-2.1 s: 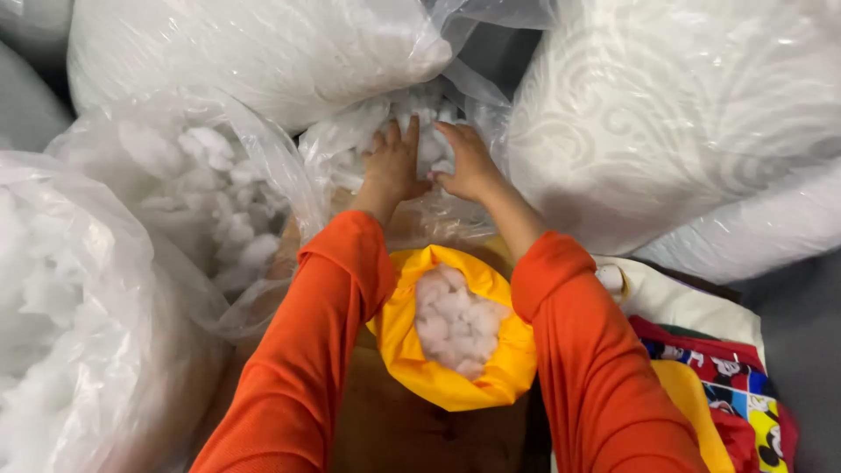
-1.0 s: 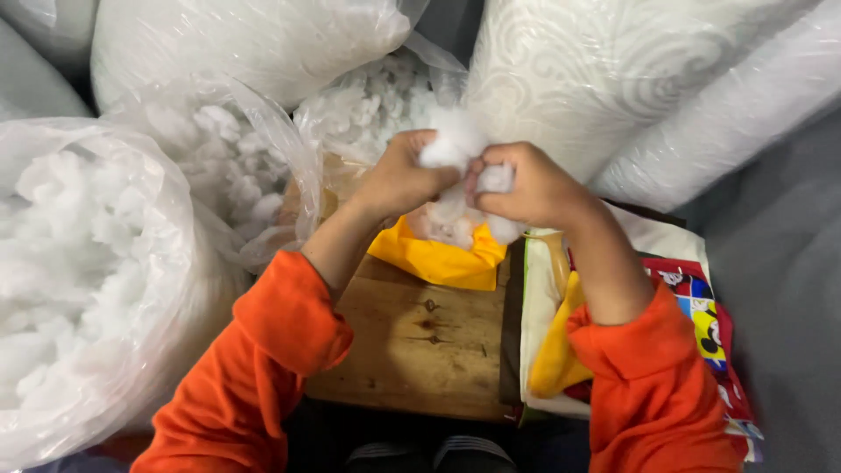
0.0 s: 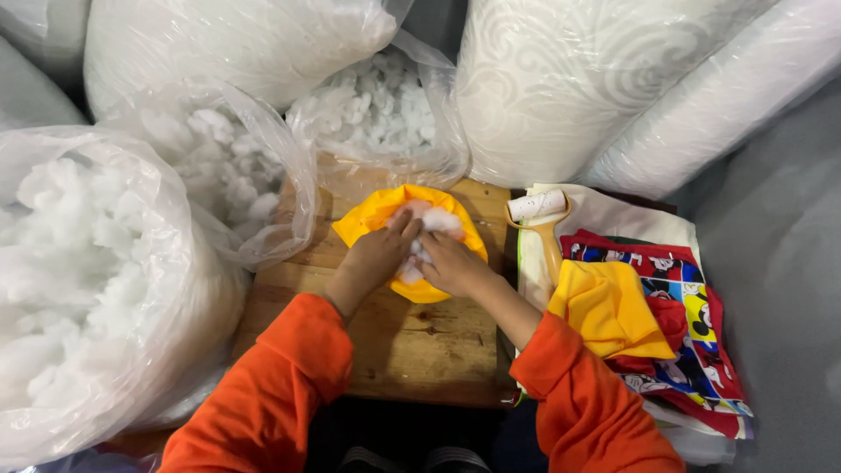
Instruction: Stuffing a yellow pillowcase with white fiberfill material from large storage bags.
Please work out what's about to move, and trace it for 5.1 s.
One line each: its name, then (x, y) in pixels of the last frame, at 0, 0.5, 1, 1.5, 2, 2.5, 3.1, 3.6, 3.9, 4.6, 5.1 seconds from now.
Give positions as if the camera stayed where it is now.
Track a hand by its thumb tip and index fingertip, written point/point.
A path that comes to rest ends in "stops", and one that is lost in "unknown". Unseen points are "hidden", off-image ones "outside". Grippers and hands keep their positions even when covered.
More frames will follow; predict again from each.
yellow pillowcase: (413, 240) (442, 280) (430, 274) (434, 272) (437, 281) (444, 266) (446, 260) (437, 272) (437, 270) (437, 278) (432, 280)
clump of white fiberfill: (424, 236) (442, 270) (435, 271) (446, 266) hidden hidden hidden hidden hidden hidden hidden
left hand: (391, 253)/(417, 226) (430, 317)/(422, 257) (398, 261)/(406, 262) (422, 283)/(436, 218) (398, 283)/(400, 280) (406, 272)/(423, 254) (407, 279)/(413, 237) (403, 287)/(410, 285) (425, 295)/(430, 268) (422, 284)/(416, 259) (406, 287)/(428, 272)
right hand: (419, 261)/(414, 234) (454, 297)/(446, 259) (451, 301)/(431, 263) (454, 300)/(456, 227) (471, 286)/(462, 262) (437, 289)/(429, 269) (486, 269)/(481, 249) (458, 290)/(461, 290) (471, 276)/(473, 265) (454, 276)/(447, 258) (442, 302)/(438, 291)

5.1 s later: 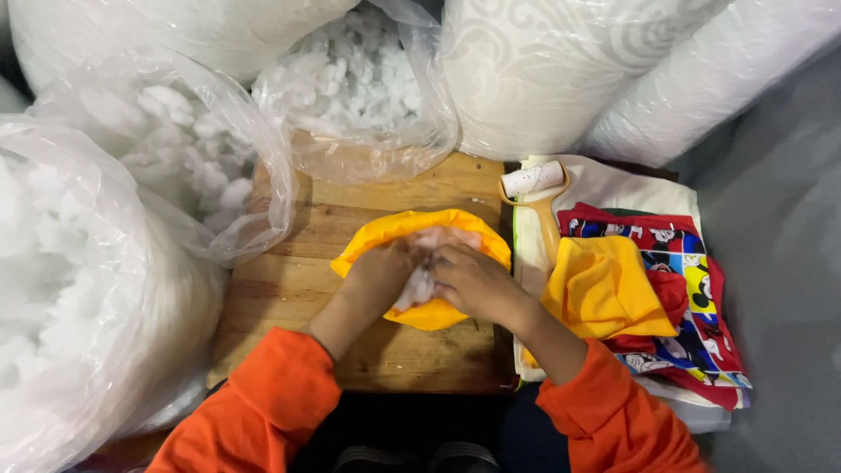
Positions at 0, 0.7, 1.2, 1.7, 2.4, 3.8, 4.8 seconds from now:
yellow pillowcase: (423, 267) (440, 268) (424, 275) (424, 265) (415, 266) (433, 245) (438, 254)
left hand: (397, 272)/(419, 255) (401, 293)/(410, 247) (417, 292)/(412, 293) (403, 272)/(400, 260) (407, 282)/(393, 274) (390, 261)/(389, 235) (401, 240)/(408, 225)
right hand: (434, 289)/(431, 277) (442, 286)/(429, 273) (434, 300)/(431, 287) (478, 264)/(472, 247) (461, 281)/(448, 290) (420, 288)/(421, 265) (438, 273)/(435, 238)

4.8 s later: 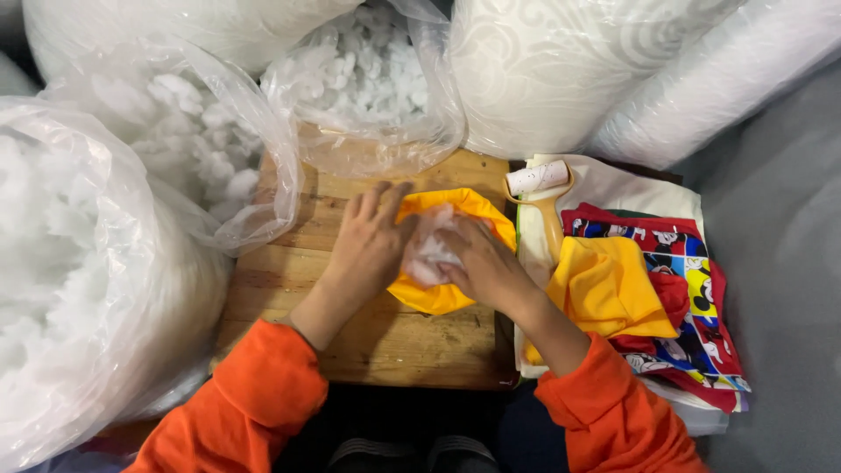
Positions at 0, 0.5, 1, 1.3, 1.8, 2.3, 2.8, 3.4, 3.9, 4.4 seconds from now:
yellow pillowcase: (442, 250) (417, 257) (417, 250) (430, 246) (431, 241) (422, 236) (425, 253) (423, 252) (436, 263) (439, 254)
left hand: (405, 235)/(413, 220) (395, 255)/(399, 242) (381, 243)/(378, 234) (371, 222)/(393, 217) (348, 223)/(366, 216) (426, 233)/(424, 232) (419, 242)/(404, 244) (400, 255)/(401, 244) (412, 298)/(413, 224) (400, 269)/(403, 211)
right hand: (441, 268)/(439, 234) (440, 268)/(436, 246) (460, 251)/(454, 246) (510, 206)/(504, 213) (492, 233)/(504, 202) (447, 270)/(451, 243) (476, 244)/(466, 244) (444, 258)/(441, 247) (421, 318)/(417, 250) (428, 271)/(423, 236)

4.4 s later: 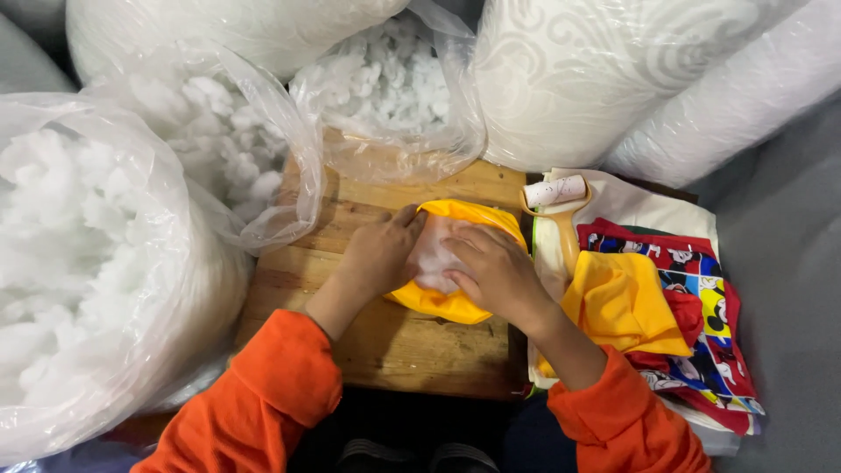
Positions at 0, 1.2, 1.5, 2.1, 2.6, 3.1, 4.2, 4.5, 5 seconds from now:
yellow pillowcase: (451, 260) (445, 246) (437, 243) (429, 233) stops
clump of white fiberfill: hidden hidden hidden hidden hidden (398, 107) (450, 144) (435, 197) (438, 261)
left hand: (415, 273)/(421, 216) (385, 238)/(408, 199) (393, 252)/(402, 200) (434, 251)/(433, 239) (390, 121)/(389, 99) (392, 128)/(372, 81) (443, 111)/(448, 104) (436, 200)/(431, 202) (403, 256)/(422, 232)
right hand: (445, 276)/(441, 242) (509, 248)/(488, 222) (472, 261)/(481, 216) (447, 248)/(447, 243) (457, 129)/(453, 119) (404, 138)/(401, 78) (471, 144)/(458, 128) (445, 222)/(415, 168) (452, 266)/(438, 232)

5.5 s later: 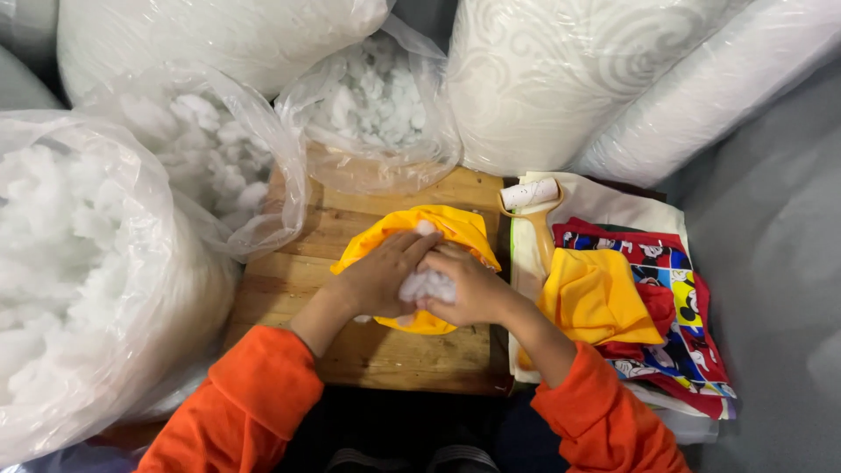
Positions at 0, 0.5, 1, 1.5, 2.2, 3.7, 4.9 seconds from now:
left hand: (415, 309)/(438, 235) (375, 261)/(401, 239) (418, 265)/(432, 243) (412, 298)/(430, 259) (402, 285)/(406, 263) (421, 284)/(436, 246) (405, 280)/(411, 258)
right hand: (423, 301)/(418, 273) (454, 269)/(441, 252) (459, 266)/(454, 267) (416, 295)/(416, 279) (485, 259)/(483, 254) (457, 277)/(439, 274) (469, 298)/(444, 275)

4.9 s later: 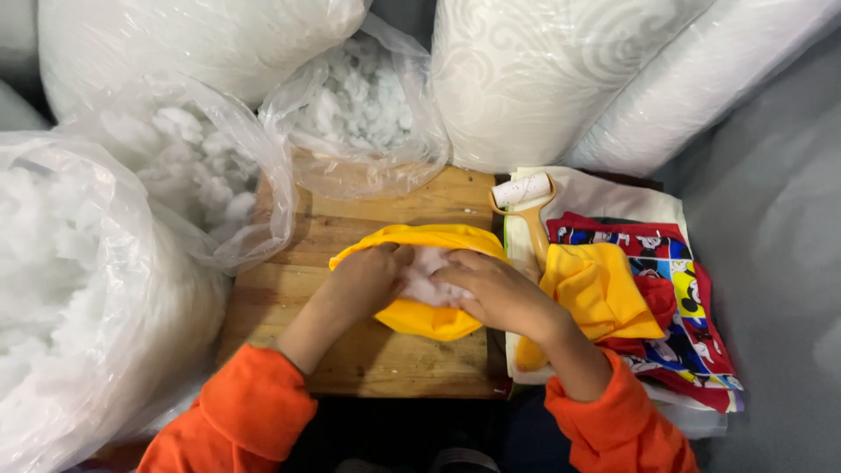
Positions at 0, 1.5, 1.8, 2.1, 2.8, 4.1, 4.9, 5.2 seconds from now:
yellow pillowcase: (423, 279) (418, 282) (423, 260) (405, 260) (412, 261) (418, 269) (411, 262) (448, 238)
left hand: (398, 285)/(403, 262) (413, 302)/(417, 275) (383, 270)/(390, 242) (368, 277)/(385, 196) (387, 299)/(385, 230) (343, 254)/(365, 232) (371, 244)/(372, 244) (344, 225)/(374, 215)
right hand: (461, 300)/(435, 278) (448, 308)/(432, 270) (458, 266)/(451, 267) (427, 288)/(421, 255) (424, 289)/(401, 241) (404, 291)/(409, 284) (481, 242)/(484, 215) (543, 207)/(551, 185)

